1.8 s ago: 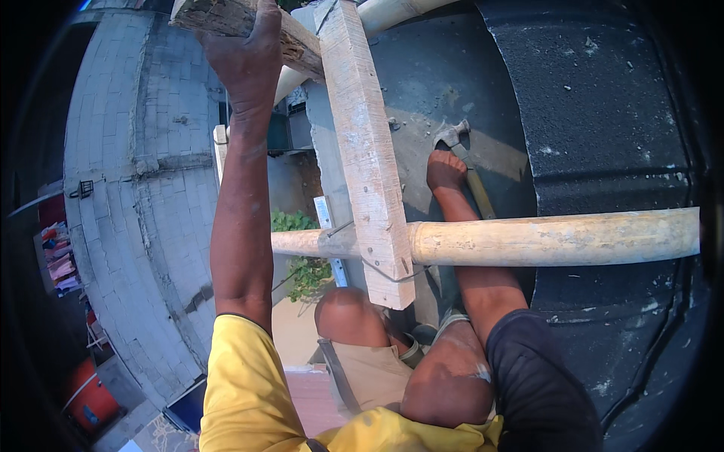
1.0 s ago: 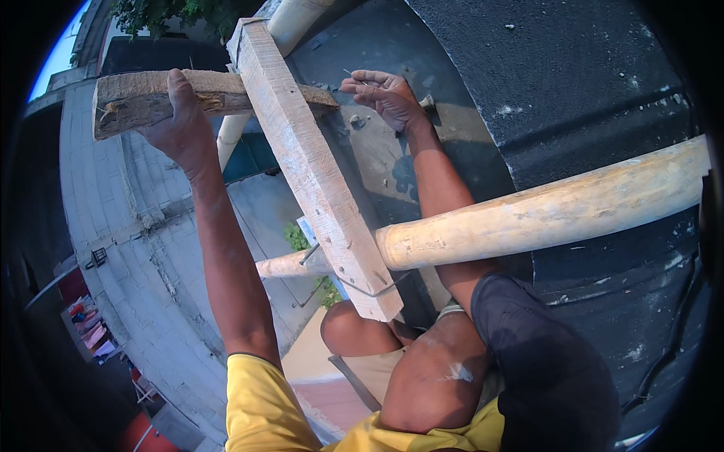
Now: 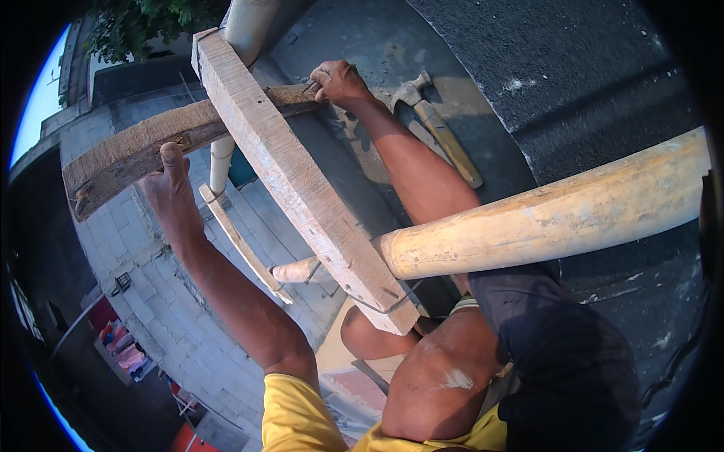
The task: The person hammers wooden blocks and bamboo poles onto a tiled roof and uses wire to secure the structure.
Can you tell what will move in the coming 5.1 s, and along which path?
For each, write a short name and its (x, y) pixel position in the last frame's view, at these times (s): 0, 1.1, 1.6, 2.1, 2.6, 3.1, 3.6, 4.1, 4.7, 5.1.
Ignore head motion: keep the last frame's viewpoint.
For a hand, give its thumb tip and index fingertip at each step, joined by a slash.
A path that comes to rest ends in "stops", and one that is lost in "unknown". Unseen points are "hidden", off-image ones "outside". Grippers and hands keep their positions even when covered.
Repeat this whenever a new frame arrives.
claw hammer with wooden handle: (436, 125) (436, 125) (436, 125) (437, 112) (447, 99) (387, 94) (366, 102) (372, 96) (354, 126) (359, 120)
steel nail: (310, 87) (314, 74) (324, 69) (322, 75) (321, 74) (321, 74) (318, 78) (318, 76) (315, 80) (313, 83)
left hand: (178, 138)/(163, 147) (317, 89)/(306, 79) (321, 84)/(316, 80) (314, 82)/(311, 83) (312, 77)/(311, 83) (314, 78)/(314, 83) (313, 83)/(312, 88) (316, 82)/(314, 88) (321, 87)/(318, 87) (232, 167)/(215, 162)
right hand: (310, 75)/(309, 78) (302, 76)/(306, 54) (313, 75)/(321, 50) (416, 115)/(425, 99) (424, 93)/(433, 82) (379, 75)/(379, 82) (353, 85)/(362, 93) (362, 79)/(368, 85) (342, 110)/(346, 116) (344, 111)/(353, 112)

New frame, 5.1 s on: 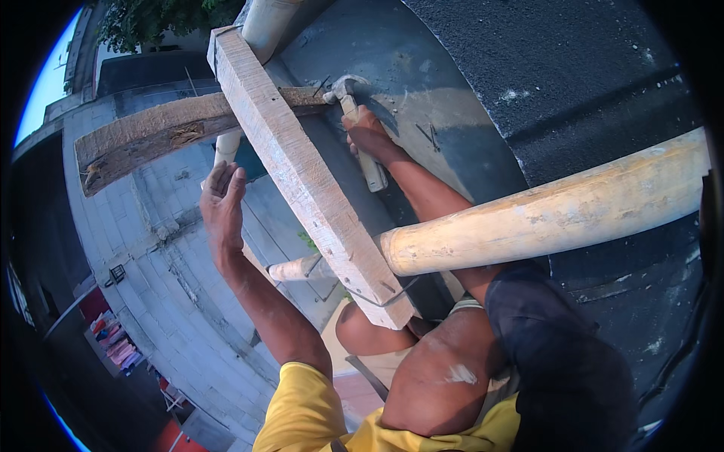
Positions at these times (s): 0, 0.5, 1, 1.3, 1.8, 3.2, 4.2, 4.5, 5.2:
claw hammer with wooden handle: (358, 127) (355, 127) (372, 106) (398, 77) (369, 95) (354, 101) (375, 79) (355, 117) (408, 76)
left hand: (234, 167)/(216, 162) (149, 111)/(143, 103) (150, 115)/(152, 104) (155, 105)/(155, 96) (162, 101)/(165, 89) (152, 122)/(154, 108) (150, 114)/(158, 102) (151, 120)/(160, 107) (150, 103)/(160, 92)
right hand: (343, 117)/(351, 118) (340, 118)/(348, 118) (357, 92)/(363, 97) (379, 65)/(381, 73) (356, 91)/(363, 93) (336, 90)/(347, 92) (359, 80)/(367, 74) (345, 117)/(351, 108) (374, 75)/(385, 69)

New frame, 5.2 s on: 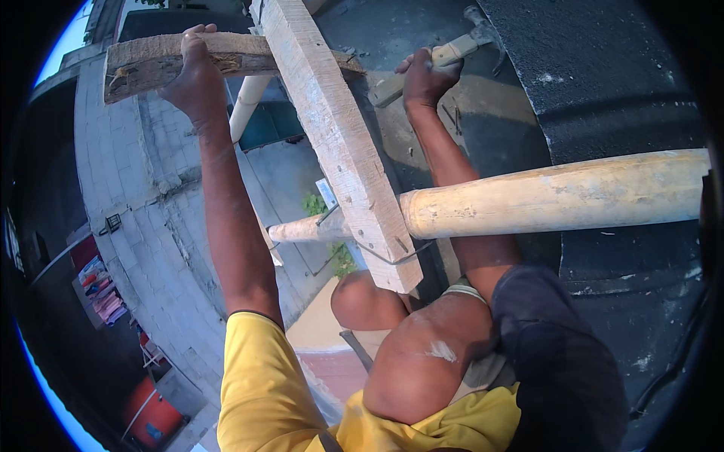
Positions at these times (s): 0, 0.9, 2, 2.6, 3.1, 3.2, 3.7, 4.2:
claw hammer with wooden handle: (439, 59) (394, 83) (383, 71) (380, 82) (369, 99) (377, 83) (386, 71) (374, 94)
left hand: (189, 42)/(200, 34) (195, 46)/(203, 34) (186, 61)/(195, 46) (189, 50)/(197, 37) (188, 54)/(197, 42) (188, 57)/(197, 44) (185, 53)/(198, 41) (185, 51)/(200, 38)
right hand: (406, 54)/(417, 50) (388, 72)/(399, 62) (367, 70)/(375, 66) (366, 77)/(377, 76) (360, 99)/(365, 92) (366, 86)/(371, 81) (365, 79)/(373, 73) (361, 95)/(368, 91)

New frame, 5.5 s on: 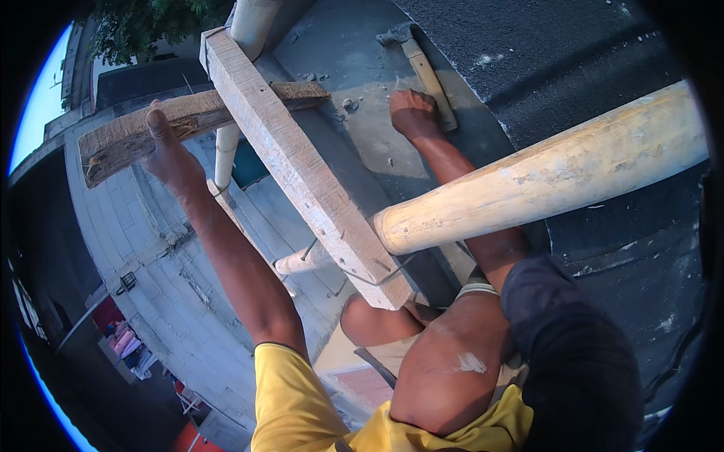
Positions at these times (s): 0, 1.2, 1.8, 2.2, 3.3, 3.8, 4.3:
claw hammer with wooden handle: (425, 72) (425, 72) (425, 72) (429, 70) (332, 71) (346, 64) (331, 91)
steel nail: (397, 82) (292, 78) hidden hidden hidden hidden hidden
left hand: (155, 115)/(156, 113) (303, 103)/(295, 94) (296, 100)/(285, 92) (305, 99)/(292, 91) (318, 98)/(299, 91) (325, 97)/(303, 91) (326, 104)/(302, 98)
right hand: (400, 102)/(400, 101) (283, 88)/(281, 82) (375, 59)/(388, 45) (420, 75)/(437, 61) (328, 84)/(335, 68) (329, 80)/(338, 61) (331, 93)/(338, 74)

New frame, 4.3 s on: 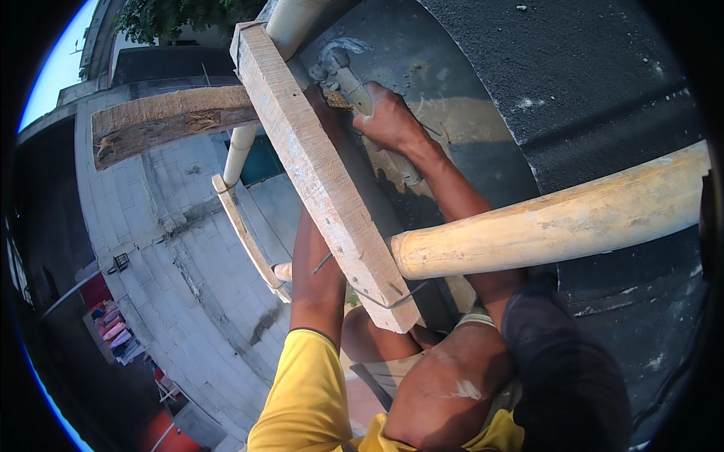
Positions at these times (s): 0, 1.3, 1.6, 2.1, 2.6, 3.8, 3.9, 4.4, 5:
claw hammer with wooden handle: (364, 104) (375, 99) (379, 93) (364, 107) (362, 101) (348, 116) (361, 101) (351, 105) (371, 105)
left hand: (353, 115)/(329, 105) (163, 101)/(157, 90) (168, 97)/(174, 82) (169, 96)/(183, 78) (168, 99)/(183, 81) (168, 105)/(182, 84) (169, 99)/(184, 79) (165, 102)/(180, 84) (168, 96)/(184, 77)
right hand: (362, 106)/(371, 86) (360, 98)/(373, 92) (360, 100)/(376, 91) (352, 109)/(366, 98) (352, 104)/(366, 98) (346, 123)/(355, 110) (352, 115)/(363, 101) (347, 114)/(354, 95) (353, 108)/(362, 91)

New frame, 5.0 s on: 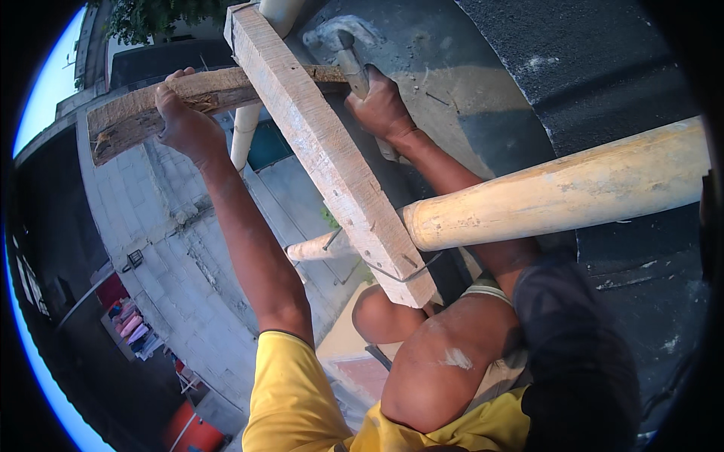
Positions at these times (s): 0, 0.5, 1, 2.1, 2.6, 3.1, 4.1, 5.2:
claw hammer with wooden handle: (361, 84) (369, 73) (363, 87) (348, 108) (334, 88) (355, 101) (375, 99) hidden
left hand: (159, 103)/(173, 83) (158, 107)/(171, 85) (161, 103)/(172, 81) (158, 108)/(171, 87) (154, 114)/(167, 94) (157, 101)/(171, 81) (164, 94)/(180, 78) (179, 71)/(152, 77)
right hand: (343, 89)/(351, 71) (342, 84)/(353, 72) (347, 87)/(359, 74) (342, 100)/(348, 90) (330, 97)/(337, 85) (347, 102)/(355, 91) (371, 107)/(375, 100) (419, 117)/(428, 115)

